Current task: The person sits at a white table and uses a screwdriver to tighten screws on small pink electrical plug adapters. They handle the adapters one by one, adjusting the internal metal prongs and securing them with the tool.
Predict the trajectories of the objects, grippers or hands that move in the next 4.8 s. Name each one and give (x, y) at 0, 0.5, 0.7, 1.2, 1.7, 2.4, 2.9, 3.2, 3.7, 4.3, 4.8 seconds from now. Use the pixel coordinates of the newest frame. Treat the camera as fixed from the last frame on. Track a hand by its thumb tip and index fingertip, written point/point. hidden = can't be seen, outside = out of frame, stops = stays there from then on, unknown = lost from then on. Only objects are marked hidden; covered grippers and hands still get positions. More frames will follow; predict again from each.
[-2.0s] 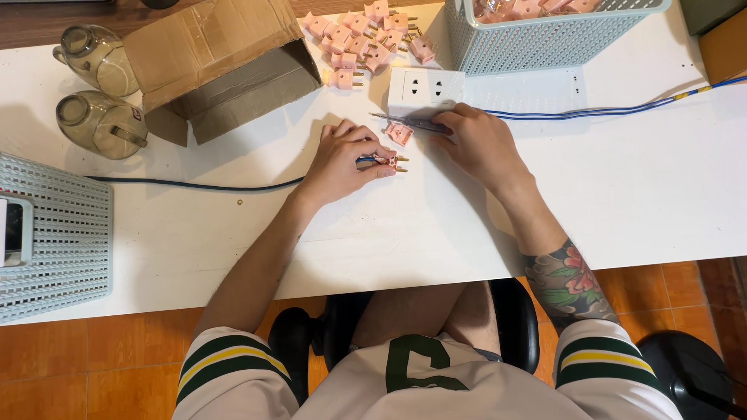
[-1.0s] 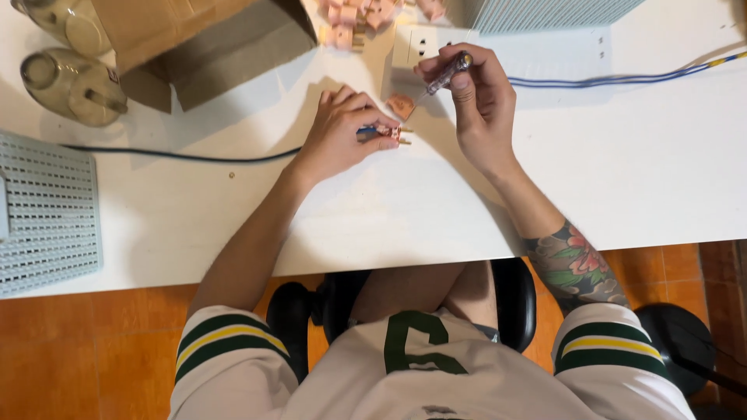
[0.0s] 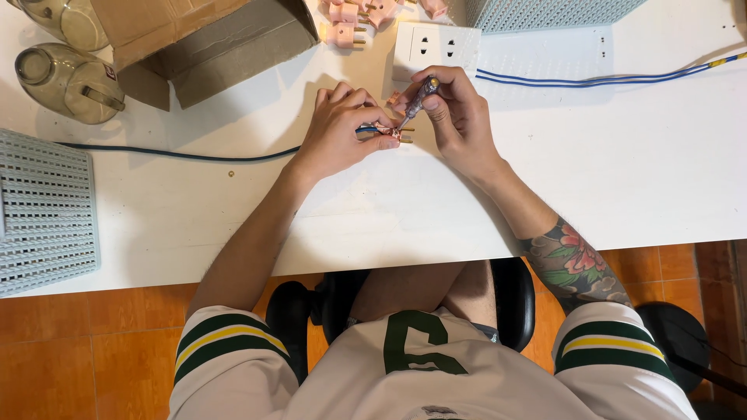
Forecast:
clear-handled screwdriver: (413, 106) (412, 109) (413, 109) (411, 108) (414, 109) (404, 118) (407, 127) (408, 122) stops
right hand: (429, 97)/(416, 82) (421, 99)/(411, 80) (422, 98)/(412, 81) (422, 106)/(416, 87) (428, 100)/(420, 85) (401, 119)/(398, 103) (405, 115)/(388, 101) (413, 113)/(392, 97) (403, 120)/(397, 106) (397, 123)/(392, 107) (402, 122)/(396, 102)

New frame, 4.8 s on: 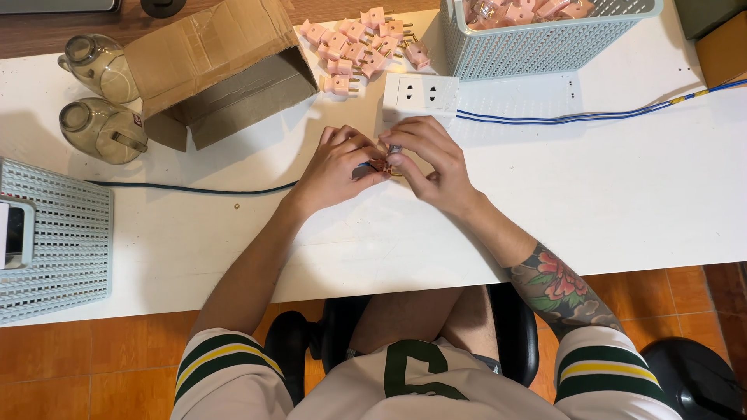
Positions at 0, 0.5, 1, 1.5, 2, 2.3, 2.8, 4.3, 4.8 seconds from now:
clear-handled screwdriver: (392, 153) (399, 149) (402, 147) (406, 140) (415, 140) (424, 114) (404, 126) (375, 123) (375, 123)
pink plug body with prongs: (381, 166) (381, 166) (381, 167) (381, 166) (381, 167) (380, 168) (378, 157) (358, 127) (372, 148)
pink plug cover: (389, 141) (389, 141) (389, 141) (389, 141) (389, 141) (389, 141) (389, 141) (385, 156) (398, 141)
left hand: (387, 178)/(380, 163) (389, 178)/(381, 162) (387, 177)/(383, 161) (389, 177)/(382, 163) (388, 178)/(382, 161) (385, 183)/(379, 155) (378, 170)/(375, 147) (346, 126)/(343, 110) (364, 146)/(367, 129)
right hand: (387, 155)/(381, 138) (395, 149)/(382, 135) (392, 151)/(382, 134) (392, 148)/(394, 125) (403, 139)/(403, 117) (427, 110)/(439, 92) (413, 138)/(410, 123) (390, 152)/(383, 149) (388, 147)/(386, 123)

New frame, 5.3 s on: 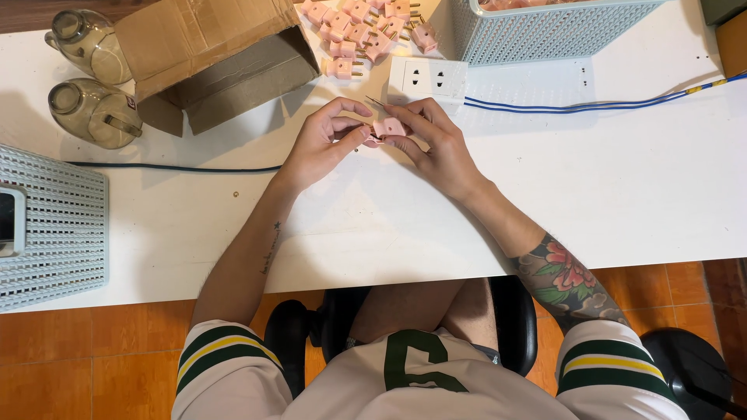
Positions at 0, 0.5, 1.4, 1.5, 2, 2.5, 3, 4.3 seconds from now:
pink plug body with prongs: (373, 138) (372, 136) (383, 131) (382, 129) (350, 95) (352, 99) (368, 118) (375, 121)
pink plug cover: (390, 127) (391, 122) (384, 123) (383, 123) (347, 94) (350, 97) (368, 115) (376, 116)
left hand: (369, 132)/(371, 115) (365, 127)/(369, 118) (378, 136)/(374, 110) (379, 135)/(375, 114) (344, 99)/(338, 91) (347, 102)/(352, 80) (369, 126)/(373, 104) (375, 128)/(381, 108)
right hand: (388, 140)/(388, 106) (387, 139)/(389, 108) (382, 135)/(386, 118) (383, 134)/(387, 119) (367, 147)/(365, 139) (358, 152)/(361, 153) (373, 126)/(375, 123) (379, 125)/(380, 110)

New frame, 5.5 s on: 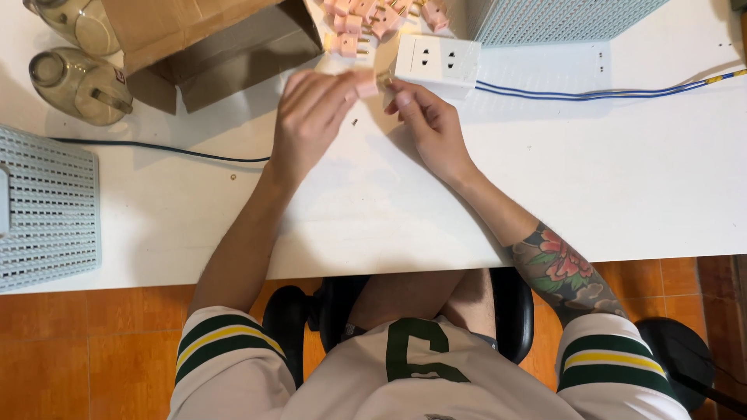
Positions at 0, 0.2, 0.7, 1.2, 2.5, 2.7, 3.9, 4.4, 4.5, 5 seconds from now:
pink plug body with prongs: (365, 85) (355, 71) (353, 68) (370, 94) (345, 73) (364, 97) (380, 95) (342, 74) (337, 58) (350, 65)
pink plug cover: (365, 83) (355, 70) (353, 67) (370, 92) (345, 72) (364, 95) (380, 93) (342, 73) (336, 57) (350, 64)
left hand: (355, 92)/(356, 78) (345, 79)/(346, 61) (348, 77)/(350, 57) (375, 100)/(377, 88) (333, 79)/(332, 82) (356, 107)/(356, 109) (372, 100)/(380, 97) (341, 73)/(340, 81) (336, 72)/(325, 52) (343, 74)/(353, 67)
right hand: (402, 98)/(388, 85) (375, 119)/(370, 116) (357, 120)/(363, 121) (381, 94)/(375, 96) (361, 116)/(363, 114) (380, 97)/(381, 93) (384, 98)/(387, 81) (384, 103)/(380, 93) (377, 121)/(372, 117) (369, 125)/(366, 126)

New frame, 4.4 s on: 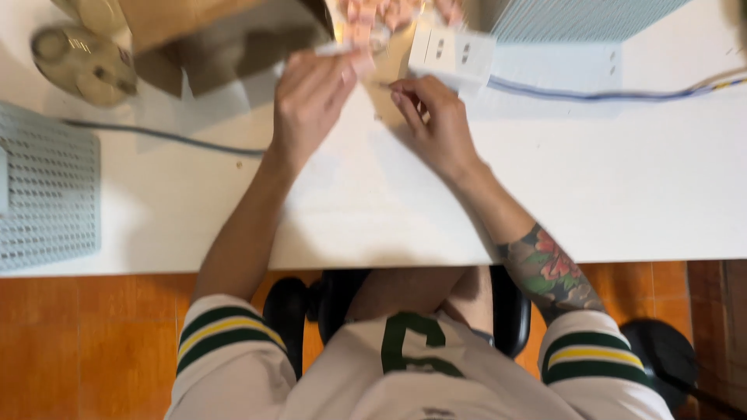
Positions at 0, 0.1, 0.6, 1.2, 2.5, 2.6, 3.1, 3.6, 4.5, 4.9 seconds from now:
pink plug body with prongs: (360, 63) (353, 46) (365, 55) (390, 87) (401, 96) (400, 97) (396, 96) (401, 88) stops
pink plug cover: (360, 62) (353, 45) (365, 54) (390, 85) (402, 94) (400, 95) (396, 94) (401, 86) stops
dark power cable: (228, 149) (225, 150) (222, 147) (222, 155) (225, 160) (224, 161) (219, 162) (222, 160) (217, 163) (225, 160)
left hand: (358, 62)/(357, 70) (351, 61)/(343, 40) (358, 63)/(368, 57) (389, 93)/(396, 87) (396, 101)/(402, 95) (395, 101)/(402, 96) (394, 99)/(401, 92) (395, 97)/(402, 87) (400, 94)/(405, 89) (397, 92)/(401, 93)
right hand: (397, 95)/(393, 85) (388, 114)/(383, 109) (380, 117)/(378, 118) (406, 84)/(398, 86) (401, 97)/(397, 98) (402, 97)/(398, 97) (407, 90)/(403, 91) (402, 85)/(416, 73) (410, 87)/(426, 64) (407, 94)/(422, 73)

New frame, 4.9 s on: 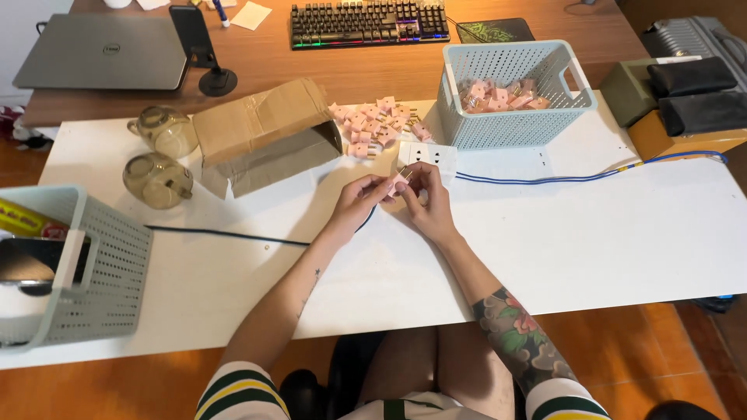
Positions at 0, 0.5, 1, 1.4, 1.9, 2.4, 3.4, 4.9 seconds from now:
pink plug body with prongs: (397, 183) (394, 187) (395, 187) (393, 187) (396, 190) (398, 190) (400, 190) (371, 164)
pink plug cover: (397, 182) (394, 186) (395, 186) (393, 186) (396, 189) (398, 188) (400, 188) (371, 163)
left hand: (393, 182)/(395, 183) (390, 185)/(391, 188) (393, 184)/(393, 188) (388, 187)/(386, 191) (392, 188)/(392, 192) (395, 195)/(398, 192) (400, 195)/(401, 190) (368, 168)/(369, 162)
right hand: (399, 184)/(409, 170) (397, 189)/(407, 173) (397, 191)/(404, 183) (399, 190)/(408, 179) (398, 193)/(408, 180) (401, 193)/(409, 163) (400, 192)/(400, 168) (417, 195)/(422, 188)

